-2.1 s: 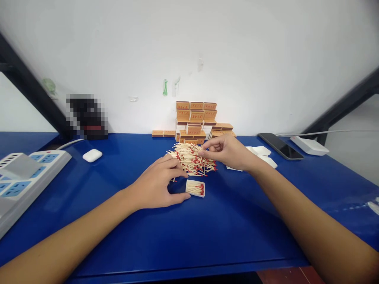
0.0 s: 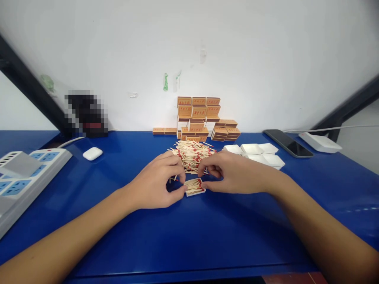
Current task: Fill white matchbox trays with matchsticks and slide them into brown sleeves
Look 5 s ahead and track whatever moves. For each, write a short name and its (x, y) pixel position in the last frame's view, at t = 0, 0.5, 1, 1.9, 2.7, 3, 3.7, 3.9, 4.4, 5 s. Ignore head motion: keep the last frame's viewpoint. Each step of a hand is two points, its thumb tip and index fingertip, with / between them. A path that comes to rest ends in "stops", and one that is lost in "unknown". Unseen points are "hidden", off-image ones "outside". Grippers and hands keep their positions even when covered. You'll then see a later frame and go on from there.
left hand: (186, 187)/(185, 186) (187, 188)/(184, 186) (189, 189)/(185, 187) (193, 191)/(194, 194) (193, 190)/(193, 194) (190, 192)/(188, 194) (194, 193)/(192, 196) (194, 192)/(192, 197) (195, 192)/(191, 197) (193, 191)/(192, 189)
right hand: (206, 186)/(206, 183) (204, 197)/(204, 185) (200, 198)/(202, 186) (198, 202)/(199, 192) stops

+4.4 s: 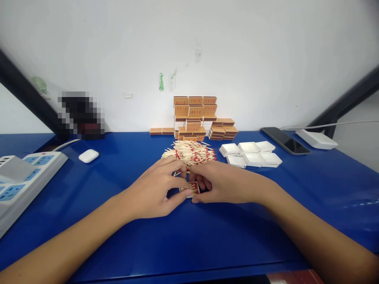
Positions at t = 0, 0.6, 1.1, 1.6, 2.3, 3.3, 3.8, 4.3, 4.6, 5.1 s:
small bunch of red-tipped matchsticks: hidden hidden hidden hidden hidden (186, 151) (188, 151) (189, 162) (187, 181) (190, 181)
left hand: (192, 192)/(189, 197) (190, 191)/(190, 189) (192, 193)/(193, 194) (192, 198)/(194, 198) (191, 195)/(192, 192) (184, 201)/(179, 187) (185, 200)/(178, 186) (187, 194)/(180, 182) (187, 195)/(181, 182) (189, 194)/(184, 180)
right hand: (195, 202)/(196, 190) (194, 202)/(198, 190) (194, 200)/(197, 190) (196, 200)/(196, 190) (195, 199)/(199, 183) (193, 154)/(193, 154) (194, 152)/(197, 154) (192, 164)/(196, 166) (190, 184)/(197, 187) (199, 179)/(199, 181)

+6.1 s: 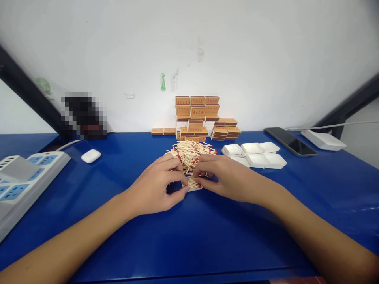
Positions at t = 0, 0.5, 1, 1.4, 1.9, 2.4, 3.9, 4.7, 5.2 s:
left hand: (188, 186)/(189, 188) (190, 188)/(193, 187) (188, 187)/(190, 188) (190, 189)/(192, 189) (191, 189)/(192, 186) (191, 189)/(193, 186) (189, 193)/(186, 181) (191, 198)/(192, 177) (188, 185)/(187, 165)
right hand: (201, 179)/(197, 184) (202, 182)/(197, 186) (201, 178)/(200, 182) (202, 177)/(200, 181) (205, 182)/(201, 187) (208, 181)/(201, 186) (243, 132)/(244, 135) (217, 137)/(222, 129) (223, 135)/(231, 129)

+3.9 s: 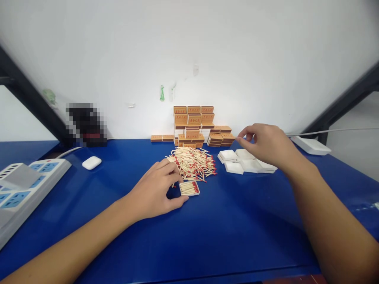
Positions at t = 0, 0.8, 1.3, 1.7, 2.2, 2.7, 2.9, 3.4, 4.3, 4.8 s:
white matchbox tray: (189, 189) (192, 193) (192, 193) (192, 193) (192, 193) (192, 193) (194, 191) (200, 171) (198, 163) (198, 160)
brown matchbox sleeve: (216, 136) (216, 137) (222, 136) (199, 168) (205, 165) (194, 179) (187, 171) (181, 164) (180, 165) (180, 161)
left hand: (188, 198)/(185, 186) (190, 202)/(190, 182) (186, 190)/(186, 171) (184, 187)/(188, 167) (187, 192)/(190, 175) (192, 190)/(191, 173) (185, 181)/(183, 168) (178, 173)/(178, 159) (177, 173)/(179, 158) (176, 168)/(177, 155)
right hand: (237, 139)/(238, 142) (214, 144)/(218, 137) (219, 142)/(226, 136) (201, 175)/(205, 165) (208, 171)/(209, 163) (193, 191)/(197, 176) (198, 199)/(203, 181) (206, 180)/(208, 171) (202, 170)/(201, 159) (200, 165)/(202, 155)

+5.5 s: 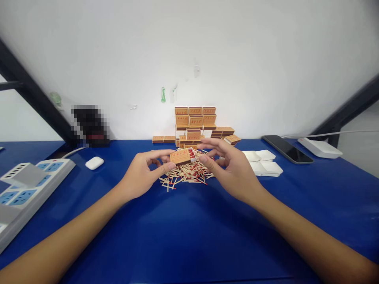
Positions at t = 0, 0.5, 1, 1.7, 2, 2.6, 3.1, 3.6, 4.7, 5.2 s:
brown matchbox sleeve: (181, 157) (182, 159) (169, 151) (168, 143) stops
white matchbox tray: (231, 157) (231, 157) (231, 157) (231, 157) (231, 157) (231, 157) (235, 157) (194, 197) stops
left hand: (176, 164)/(177, 152) (177, 166)/(179, 153) (164, 156)/(164, 146) (166, 147)/(165, 145) (168, 146)/(167, 139) (170, 164)/(167, 165) (175, 169)/(174, 169) (171, 170)/(171, 169) (175, 165)/(173, 165) (174, 166)/(172, 167)
right hand: (198, 160)/(198, 142) (183, 186)/(190, 144) (189, 173)/(191, 142) (207, 156)/(200, 146) (218, 144)/(211, 140) (234, 158)/(229, 150) (233, 150)/(234, 154) (196, 187)/(197, 194) (203, 169)/(204, 175) (204, 169)/(204, 174)

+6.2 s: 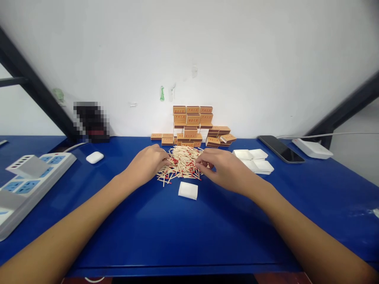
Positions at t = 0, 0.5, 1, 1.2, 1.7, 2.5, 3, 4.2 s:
small bunch of red-tipped matchsticks: (168, 160) (167, 156) (186, 170) (188, 181) (190, 189) (191, 191) stops
left hand: (172, 162)/(168, 164) (170, 157)/(167, 159) (184, 170)/(180, 172) (191, 183)/(185, 184) (192, 189)/(189, 188) (193, 194)/(186, 195) (181, 185)/(179, 190) (189, 192)/(185, 192)
right hand: (199, 164)/(199, 169) (200, 163)/(201, 168) (205, 158)/(205, 162) (208, 156)/(208, 159) (208, 158)/(207, 162) (207, 158)/(207, 162) (205, 163)/(206, 167) (200, 199)/(195, 192)

